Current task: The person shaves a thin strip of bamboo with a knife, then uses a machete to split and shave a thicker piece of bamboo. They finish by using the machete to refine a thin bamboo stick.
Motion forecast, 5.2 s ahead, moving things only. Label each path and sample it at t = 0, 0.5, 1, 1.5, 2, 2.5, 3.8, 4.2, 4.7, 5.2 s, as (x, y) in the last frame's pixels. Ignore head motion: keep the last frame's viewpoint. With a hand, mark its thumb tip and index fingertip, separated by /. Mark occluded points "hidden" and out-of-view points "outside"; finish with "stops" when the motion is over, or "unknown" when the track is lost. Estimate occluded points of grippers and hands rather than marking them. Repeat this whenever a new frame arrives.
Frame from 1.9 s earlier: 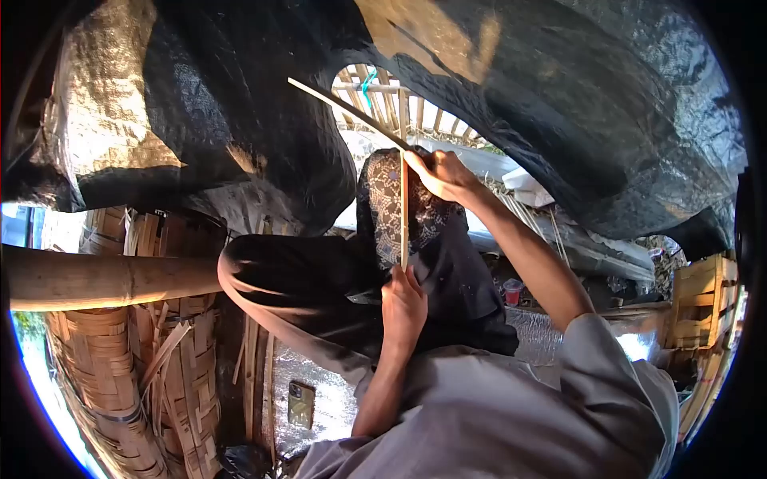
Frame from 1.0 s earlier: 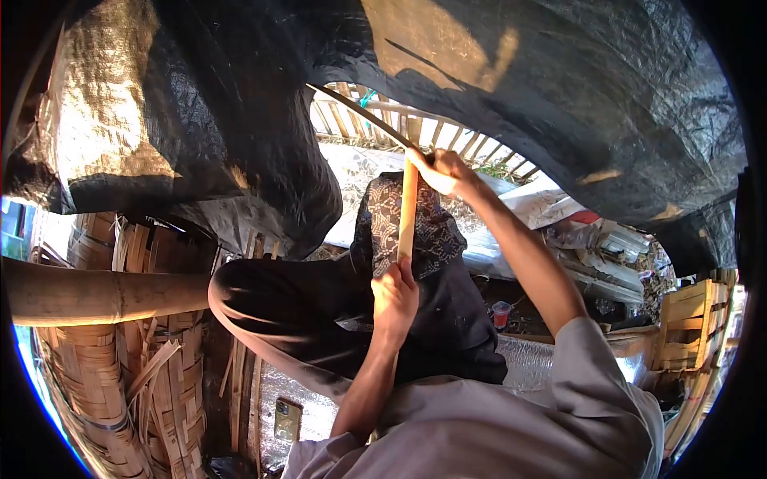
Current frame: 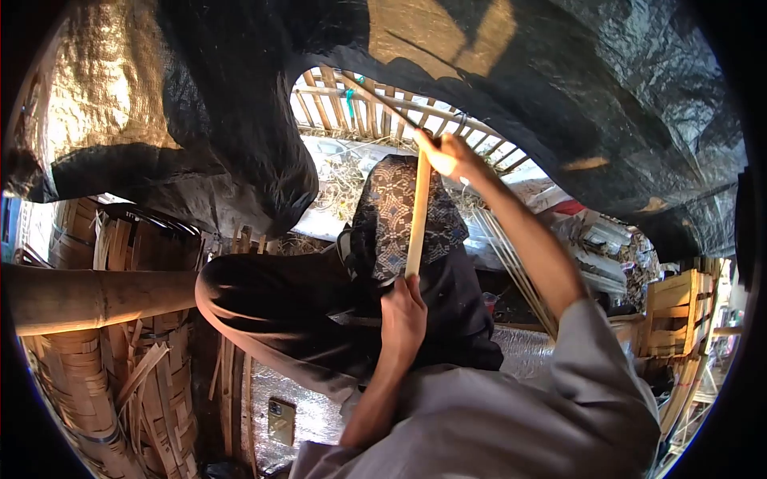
long flat bamboo strip: (415, 251) (404, 224) (413, 184) (401, 235) (408, 243) (407, 215) (400, 234) (399, 221) (399, 216) (390, 227)
machete with dark blade: (389, 109) (428, 119) (383, 165) (363, 177) (382, 142) (352, 195) (388, 89) (356, 129) (382, 98) (426, 150)
left hand: (414, 278)/(411, 288) (402, 252)/(401, 262) (413, 201)/(412, 211) (403, 243)/(416, 253) (410, 272)/(414, 282) (411, 242)/(405, 244) (406, 270)/(399, 273) (406, 261)/(398, 265) (406, 259)/(396, 265) (399, 270)/(387, 271)
right hand: (416, 140)/(438, 167) (455, 171)/(460, 206) (435, 205)/(444, 216) (425, 213)/(438, 214) (431, 181)/(446, 199) (417, 216)/(437, 218) (417, 113)/(438, 150) (411, 141)/(440, 157) (417, 128)/(436, 162) (431, 152)/(455, 178)

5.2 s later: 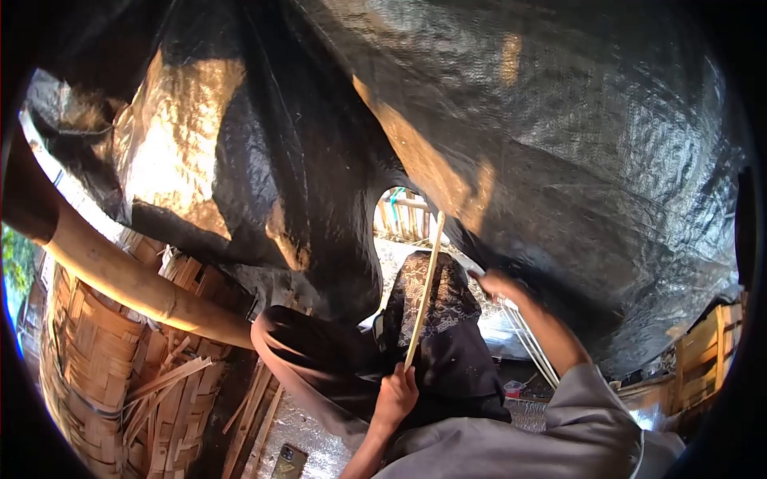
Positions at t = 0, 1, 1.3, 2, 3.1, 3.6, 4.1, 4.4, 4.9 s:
long flat bamboo strip: (416, 335) (165, 101) (89, 83) (317, 78) (338, 172) (335, 183) (361, 227) (359, 230) (346, 240)
machete with dark blade: (465, 266) (485, 312) (464, 311) (470, 301) (437, 260) (430, 257) (413, 288) (411, 288) (382, 264)
left hand: (415, 369)/(406, 368) outside unknown
right hand: (468, 269)/(487, 293) (498, 345)/(496, 365) (473, 380)/(471, 392) (457, 378)/(457, 389) (420, 321)/(427, 327) (415, 312)/(421, 329) (414, 335)/(414, 359) (413, 340)/(414, 360) (403, 330)/(394, 354)

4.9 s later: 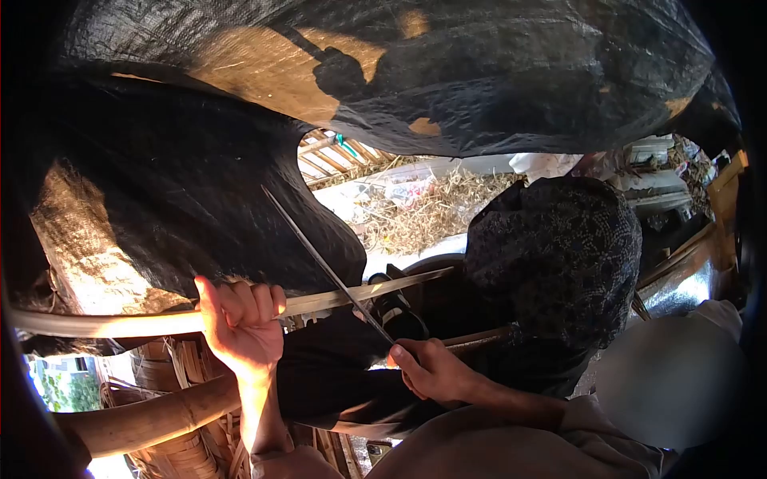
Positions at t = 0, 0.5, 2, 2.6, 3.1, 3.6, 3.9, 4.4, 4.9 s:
long flat bamboo strip: (240, 314) (237, 310) (275, 281) (285, 283) (301, 290) (300, 292) (299, 289) (290, 294) (286, 292)
machete with dark blade: (330, 273) (395, 273) (456, 295) (408, 252) (382, 266) (405, 264) (416, 306) (411, 304) (417, 265)
left hand: (192, 284)/(231, 325) (186, 285)/(221, 326) (186, 245)/(219, 287) (198, 266)/(229, 276) (179, 292)/(235, 310) (184, 273)/(226, 307) (183, 264)/(223, 302) (180, 269)/(218, 301) (177, 266)/(218, 299)
right hand: (391, 350)/(399, 369) (418, 316)/(425, 354) (444, 298)/(444, 307) (421, 333)/(422, 324) (420, 332)/(426, 315) (432, 325)/(439, 313) (448, 320)/(451, 318) (441, 320)/(445, 313) (438, 317)/(445, 308)

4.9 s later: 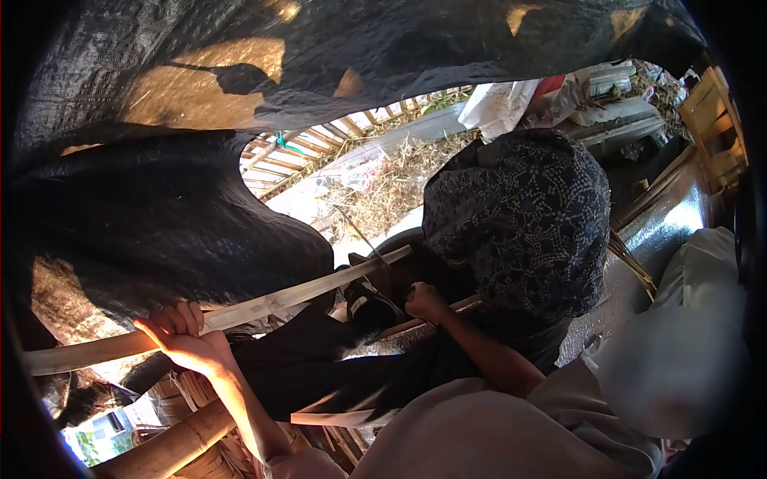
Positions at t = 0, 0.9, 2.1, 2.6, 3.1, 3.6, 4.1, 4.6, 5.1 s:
long flat bamboo strip: (225, 317) (221, 317) (214, 320) (225, 327) (190, 273) (187, 260) (194, 249) (208, 253) (215, 278)
machete with dark blade: (374, 251) (362, 241) (335, 288) (313, 275) (294, 209) (263, 248) (257, 249) (347, 286) (379, 287)
left hand: (132, 319)/(172, 337) (152, 313)/(175, 336) (165, 336)/(163, 322) (166, 351)/(179, 328) (162, 267)/(181, 261) (149, 256)/(169, 244) (148, 246)/(163, 237) (140, 252)/(158, 245) (141, 273)/(165, 290)
right hand: (407, 299)/(413, 288) (393, 303)/(403, 282) (354, 335)/(364, 313) (357, 330)/(376, 325) (366, 313)/(372, 316) (326, 336)/(339, 321) (339, 335)/(340, 315) (367, 318)/(373, 311) (399, 298)/(403, 296)

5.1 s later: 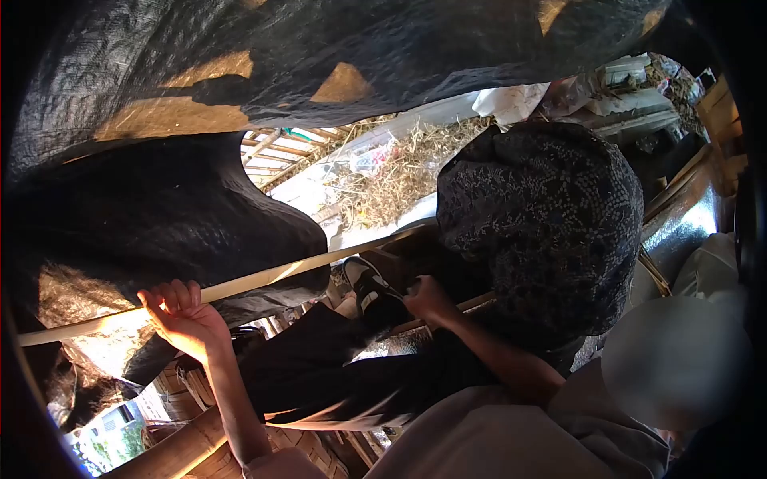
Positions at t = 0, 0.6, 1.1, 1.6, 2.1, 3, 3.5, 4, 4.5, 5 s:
long flat bamboo strip: (216, 292) (229, 284) (229, 279) (221, 281) (202, 298) (209, 349) (226, 368) (229, 368) (238, 379) (250, 384)
machete with dark blade: (389, 285) (412, 257) (409, 278) (405, 257) (348, 218) (328, 275) (349, 291) (338, 282) (351, 264) (390, 254)
left hand: (138, 293)/(165, 308) (138, 281)/(162, 303) (137, 276)/(158, 293) (159, 267)/(185, 298) (113, 287)/(146, 317) (143, 350)/(193, 366) (160, 384)/(209, 391) (160, 383)/(208, 393) (171, 402)/(217, 403) (196, 439)/(240, 418)
right hand: (411, 297)/(414, 295) (410, 293)/(409, 294) (414, 286)/(419, 290) (417, 299)/(417, 305) (377, 284)/(392, 282) (387, 335)/(393, 341) (389, 331)/(393, 343) (387, 328)/(391, 338) (396, 309)/(399, 321) (422, 296)/(428, 296)

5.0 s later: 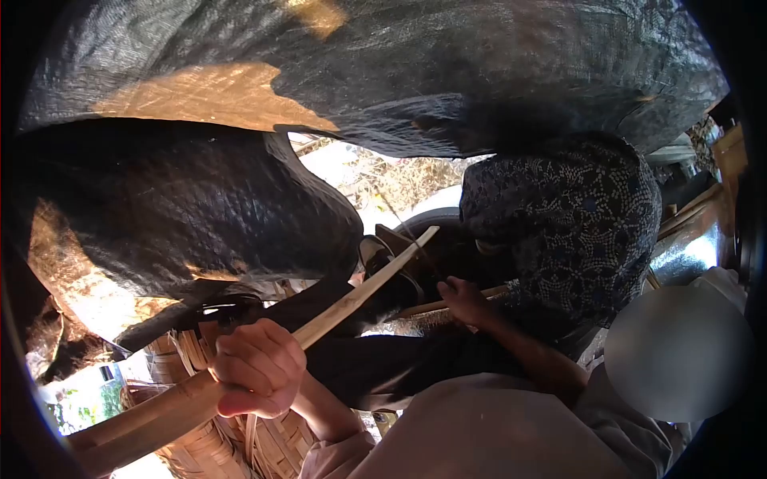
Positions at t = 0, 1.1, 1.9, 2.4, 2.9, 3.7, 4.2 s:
long flat bamboo strip: (282, 348) (158, 178) hidden (45, 167) (87, 155) (127, 143) (190, 146)
machete with dark blade: (413, 237) (370, 133) (67, 249) (188, 304) (219, 330) (187, 276) (229, 311)
left hand: (210, 411)/(262, 387) (328, 230)/(339, 227) (67, 250)/(118, 270) (132, 285)/(200, 288) (181, 277)/(243, 277) (239, 271)/(283, 288) (287, 259)/(321, 275)
right hand: (440, 283)/(445, 284) (500, 329)/(489, 324) (171, 194)/(184, 26) (260, 214)/(213, 137) (305, 246)/(313, 170) (309, 234)/(339, 133) (348, 271)/(354, 192)

